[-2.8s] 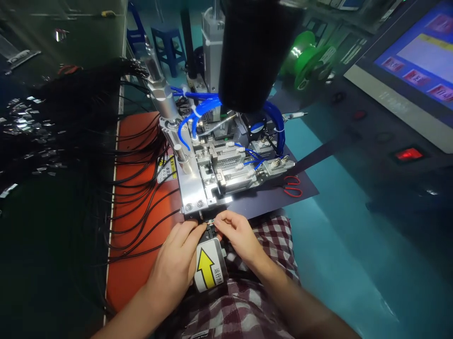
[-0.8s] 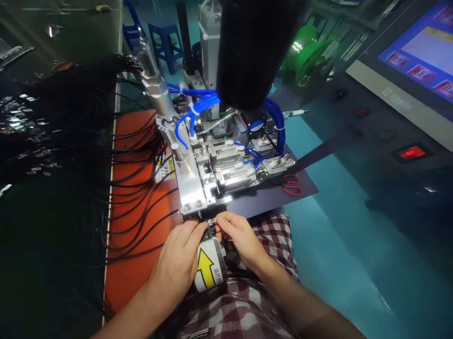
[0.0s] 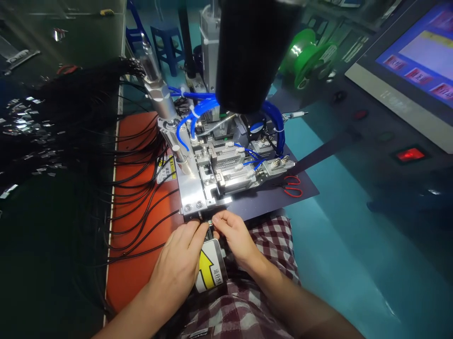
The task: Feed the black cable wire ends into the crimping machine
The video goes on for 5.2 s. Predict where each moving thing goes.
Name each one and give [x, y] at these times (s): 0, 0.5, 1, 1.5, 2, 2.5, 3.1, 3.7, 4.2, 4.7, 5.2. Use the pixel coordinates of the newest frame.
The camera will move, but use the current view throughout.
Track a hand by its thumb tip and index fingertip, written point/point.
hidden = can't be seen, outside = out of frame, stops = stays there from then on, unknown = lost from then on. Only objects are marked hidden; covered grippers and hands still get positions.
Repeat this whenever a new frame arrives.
black cable with stripped wire ends: [137, 254] [133, 256] [122, 257] [136, 234] [136, 234] [136, 234] [136, 234] [136, 234] [136, 234] hidden hidden
black cable with stripped wire ends: hidden hidden hidden hidden hidden [138, 283] [122, 283] [124, 287] [124, 285] [126, 282] [124, 281]
left hand: [197, 241]/[210, 226] [192, 246]/[206, 229] [162, 269]/[174, 242] [165, 275]/[163, 244] [152, 262]/[164, 240] [135, 297]/[155, 281] [192, 284]/[202, 259] [214, 256]/[219, 265] [212, 251]/[215, 268] [216, 259]/[215, 279] [216, 254]/[219, 266]
right hand: [211, 215]/[215, 224] [211, 219]/[213, 227] [211, 221]/[213, 228] [223, 215]/[219, 223] [230, 224]/[232, 233] [235, 229]/[236, 237] [214, 258]/[215, 255] [237, 236]/[226, 240] [220, 245]/[218, 246] [218, 246]/[218, 252] [233, 240]/[226, 244]

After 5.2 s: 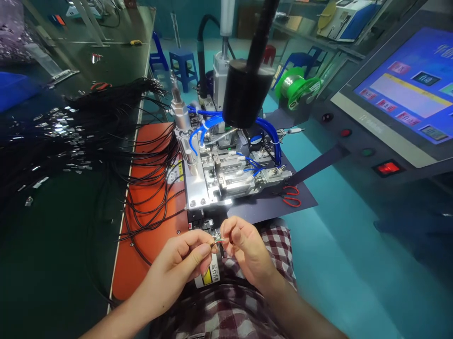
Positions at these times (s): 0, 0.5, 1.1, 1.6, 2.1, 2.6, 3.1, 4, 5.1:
left hand: [215, 242]/[217, 254] [213, 241]/[215, 237] [215, 230]/[215, 233] [212, 231]/[214, 235] [209, 230]/[212, 236] [211, 233]/[214, 240] [211, 232]/[210, 237] [210, 235]/[208, 243] [208, 233]/[208, 238]
right hand: [230, 228]/[224, 235] [213, 242]/[217, 247] [213, 238]/[217, 244] [221, 233]/[219, 234] [218, 233]/[219, 238] [221, 237]/[220, 241] [218, 240]/[218, 245] [217, 236]/[214, 236] [211, 236]/[213, 240]

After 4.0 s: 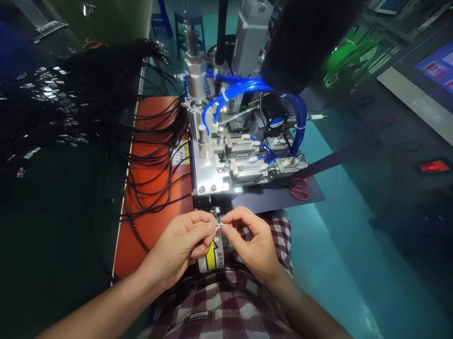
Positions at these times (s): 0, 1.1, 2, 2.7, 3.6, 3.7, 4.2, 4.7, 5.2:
black cable with stripped wire ends: [139, 240] [140, 242] [141, 243] [141, 245] [141, 247] [140, 248] [140, 247] [139, 245] [131, 245]
left hand: [219, 223]/[217, 232] [216, 221]/[216, 227] [217, 221]/[217, 225] [219, 224]/[217, 231] [221, 227]/[218, 234] [221, 227]/[219, 235] [220, 228]/[219, 234] [222, 228]/[218, 231] [212, 220]/[212, 222]
right hand: [225, 225]/[223, 225] [220, 225]/[222, 229] [219, 226]/[222, 232] [222, 228]/[221, 229] [222, 229]/[222, 231] [222, 229]/[222, 231] [223, 227]/[221, 227] [221, 226]/[224, 235] [226, 210]/[229, 218]

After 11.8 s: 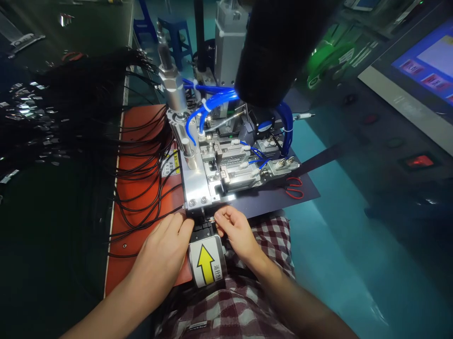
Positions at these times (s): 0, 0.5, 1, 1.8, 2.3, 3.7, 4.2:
black cable with stripped wire ends: [127, 256] [127, 255] [125, 255] [132, 253] [120, 259] [131, 224] hidden
left hand: [180, 235]/[191, 235] [179, 235]/[190, 235] [180, 238]/[193, 230] [203, 235]/[211, 223] [158, 272]/[163, 242] unknown
right hand: [214, 213]/[218, 221] [215, 212]/[219, 220] [218, 211]/[218, 220] [215, 213]/[217, 221] [214, 217]/[216, 225] [245, 221]/[243, 229] [212, 257]/[211, 255]

